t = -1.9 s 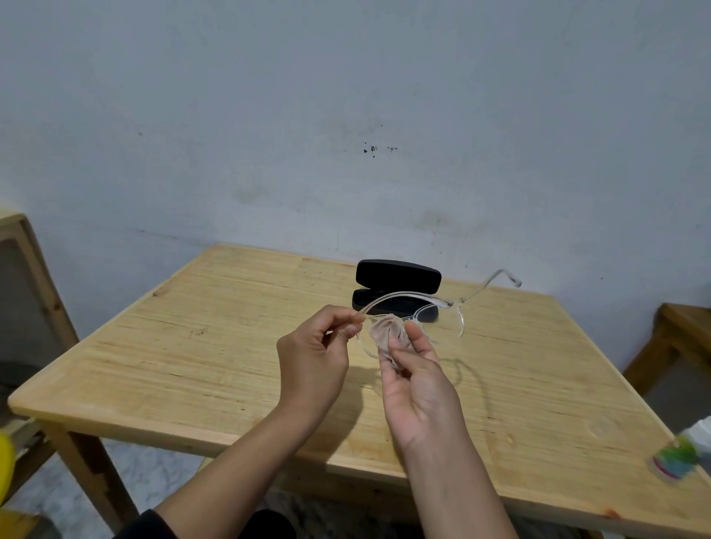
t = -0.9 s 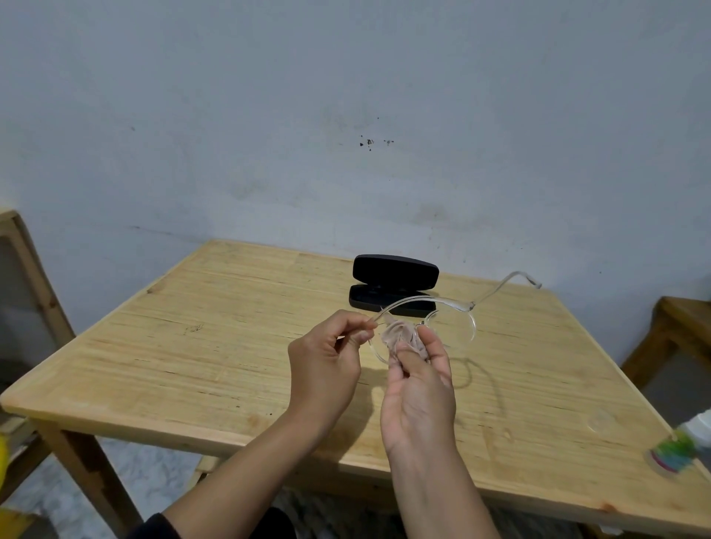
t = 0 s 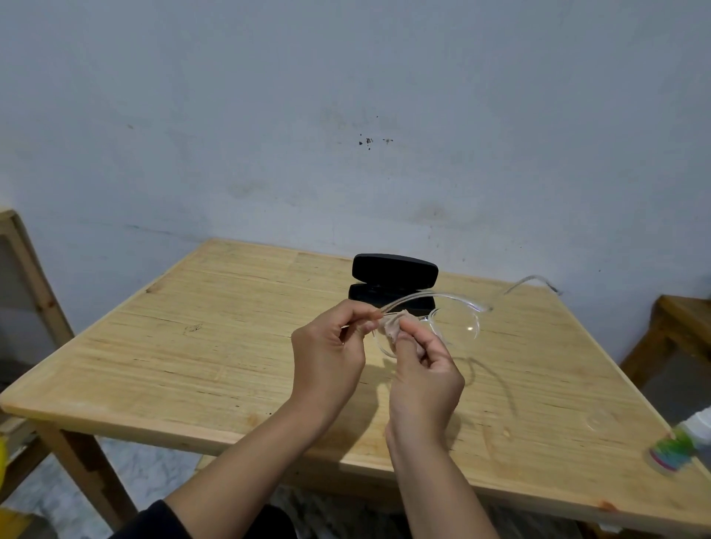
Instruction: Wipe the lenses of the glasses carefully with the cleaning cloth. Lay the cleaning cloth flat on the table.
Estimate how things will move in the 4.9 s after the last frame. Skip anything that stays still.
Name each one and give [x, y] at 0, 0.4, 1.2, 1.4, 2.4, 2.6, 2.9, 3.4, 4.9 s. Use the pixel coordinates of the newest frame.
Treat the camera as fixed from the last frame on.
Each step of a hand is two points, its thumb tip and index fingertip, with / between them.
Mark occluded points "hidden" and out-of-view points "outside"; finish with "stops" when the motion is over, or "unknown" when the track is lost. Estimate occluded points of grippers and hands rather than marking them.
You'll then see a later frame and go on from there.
clear-framed glasses: [429, 319] [428, 322] [429, 300] [428, 301] [273, 281] [210, 299] [197, 310] stops
pinkish-beige cleaning cloth: [398, 329] [384, 339] [409, 327] [411, 326] [355, 346] [345, 351] [337, 355] [336, 353] [413, 336]
left hand: [366, 321]/[383, 316] [365, 323]/[380, 316] [372, 327]/[386, 320] [372, 322]/[387, 319] [179, 294]/[191, 279] [136, 307]/[150, 292] [132, 326]/[148, 312] [132, 332]/[151, 299] [408, 321]/[410, 319]
right hand: [398, 331]/[399, 317] [383, 334]/[383, 319] [405, 320]/[401, 305] [397, 318]/[389, 306] [370, 353]/[359, 340] [357, 359]/[347, 344] [351, 364]/[341, 349] [346, 355]/[343, 339] [418, 318]/[421, 310]

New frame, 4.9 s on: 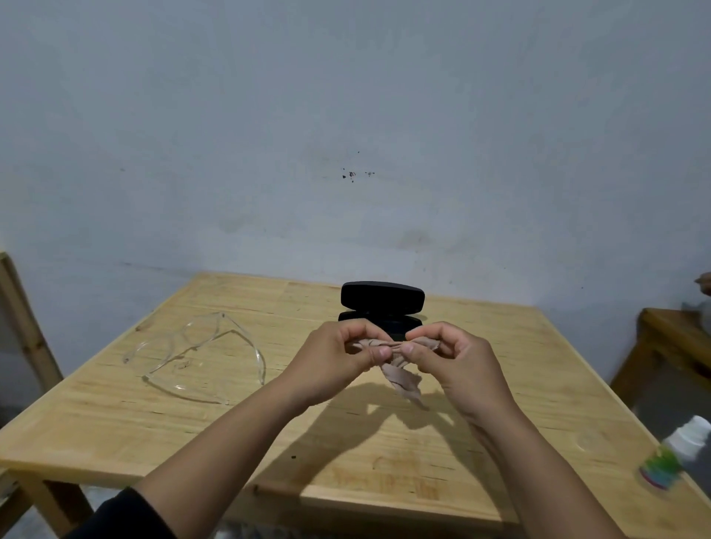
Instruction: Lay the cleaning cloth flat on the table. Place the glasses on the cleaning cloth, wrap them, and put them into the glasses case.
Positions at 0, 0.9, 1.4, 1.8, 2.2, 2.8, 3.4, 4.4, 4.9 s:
clear-framed glasses: [187, 348] [187, 348] [187, 348] [187, 348] [187, 348] [187, 348] [187, 348] [199, 341] [302, 355]
pinkish-beige cleaning cloth: [398, 365] [398, 374] [400, 411] [392, 411] [395, 405] [394, 419] [390, 430] stops
left hand: [392, 350]/[394, 347] [373, 312]/[369, 324] [369, 433]/[372, 402] [373, 401]/[373, 379] [375, 419]/[379, 409] [361, 472]/[360, 451] [350, 458]/[362, 434] [150, 373]/[160, 365] [250, 323]/[253, 315]
right hand: [402, 347]/[404, 339] [438, 338]/[448, 330] [453, 458]/[444, 445] [415, 396]/[405, 373] [428, 415]/[427, 395] [432, 484]/[428, 474] [432, 466]/[421, 440] [253, 339]/[235, 332] [354, 308]/[345, 301]

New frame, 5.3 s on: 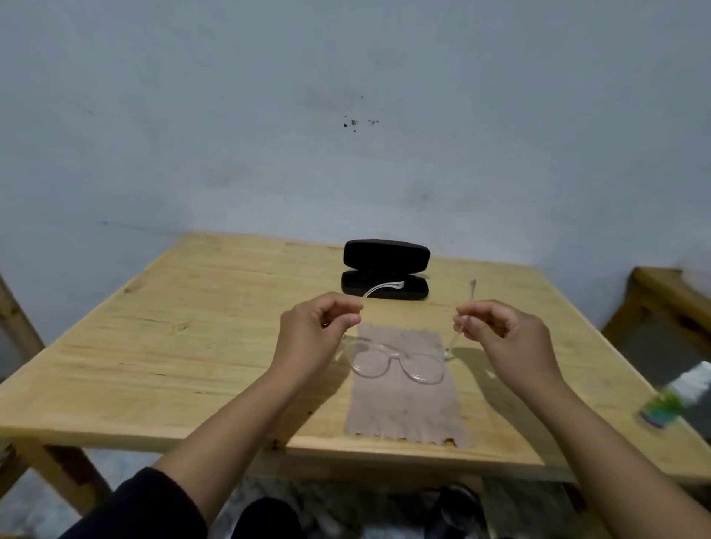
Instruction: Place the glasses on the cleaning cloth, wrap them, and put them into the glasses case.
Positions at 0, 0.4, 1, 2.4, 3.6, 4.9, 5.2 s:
clear-framed glasses: [396, 357] [402, 363] [400, 358] [400, 358] [403, 361] [389, 263] [387, 269]
pinkish-beige cleaning cloth: [403, 389] [403, 389] [405, 388] [402, 363] [407, 375] [390, 275] [387, 279]
left hand: [358, 316]/[366, 309] [370, 328]/[375, 313] [377, 426]/[374, 419] [374, 326]/[376, 329] [364, 337]/[375, 332] [355, 255]/[359, 251] [352, 261]/[358, 258]
right hand: [464, 317]/[457, 310] [471, 330]/[468, 310] [452, 439]/[448, 436] [439, 334]/[439, 338] [443, 361]/[437, 353] [426, 261]/[424, 252] [420, 268]/[420, 260]

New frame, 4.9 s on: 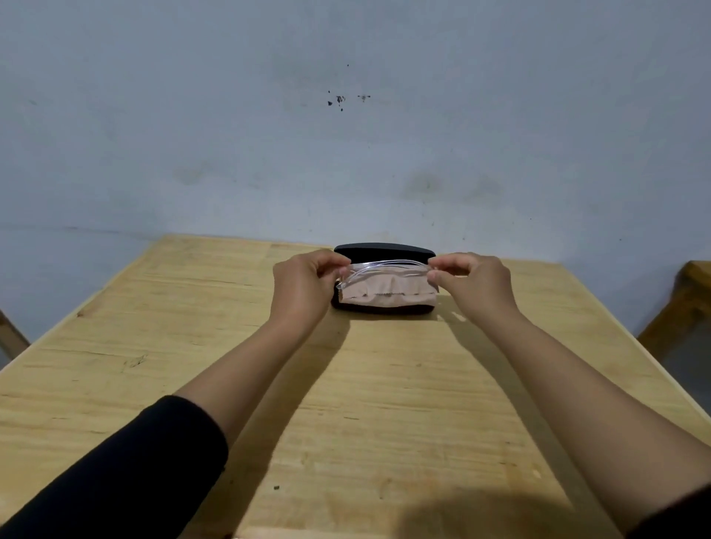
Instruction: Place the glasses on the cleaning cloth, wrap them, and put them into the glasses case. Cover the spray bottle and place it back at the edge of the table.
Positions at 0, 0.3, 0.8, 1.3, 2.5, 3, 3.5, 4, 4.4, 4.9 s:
black glasses case: [384, 273] [384, 273] [384, 273] [383, 278] [387, 250] stops
left hand: [343, 267]/[348, 261] [343, 271]/[350, 267] [348, 276]/[335, 266] [351, 308]/[336, 285] [349, 256]/[342, 232] [352, 251]/[346, 231] [352, 257]/[343, 253] [380, 232]/[361, 230] [542, 243]/[503, 224] [657, 443]/[621, 391]
right hand: [431, 272]/[428, 260] [424, 276]/[425, 266] [426, 272]/[429, 269] [420, 248]/[418, 264] [418, 257]/[428, 233] [414, 255]/[421, 236] [416, 270]/[430, 249] [461, 260]/[476, 234] [685, 270]/[709, 230] outside

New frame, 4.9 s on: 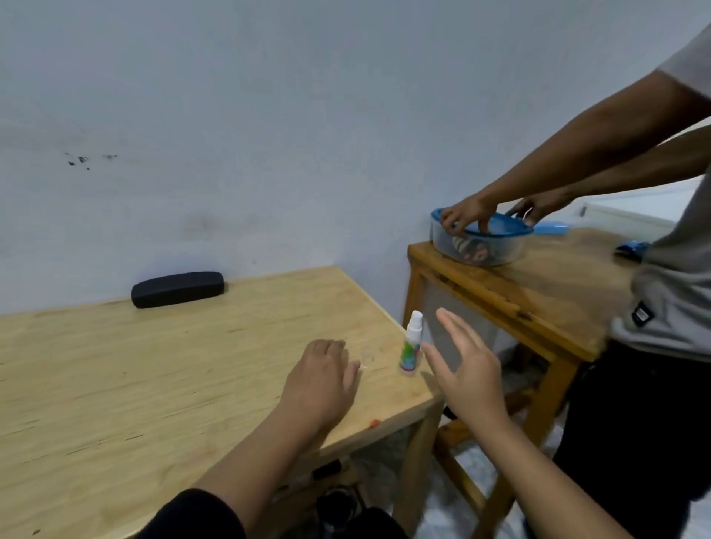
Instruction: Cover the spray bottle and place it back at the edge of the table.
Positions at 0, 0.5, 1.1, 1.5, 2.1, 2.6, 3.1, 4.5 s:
small spray bottle with colorful label: [411, 346] [411, 345] [411, 345] [411, 345] [409, 342] [405, 344] [364, 312] [230, 261]
clear plastic bottle cap: [369, 357] [365, 355] [371, 316] [417, 316] [414, 318] [410, 320] [368, 289] [229, 244]
left hand: [358, 353]/[345, 332] [369, 352]/[368, 330] [378, 317]/[374, 308] [420, 316]/[419, 300] [377, 357]/[366, 337] [372, 355]/[373, 360] [309, 328]/[298, 309] [194, 321]/[181, 308]
right hand: [422, 343]/[437, 307] [408, 356]/[422, 320] [410, 355]/[421, 323] [410, 353]/[426, 312] [402, 357]/[416, 310] [398, 353]/[403, 310] [359, 323]/[367, 281] [233, 267]/[229, 238]

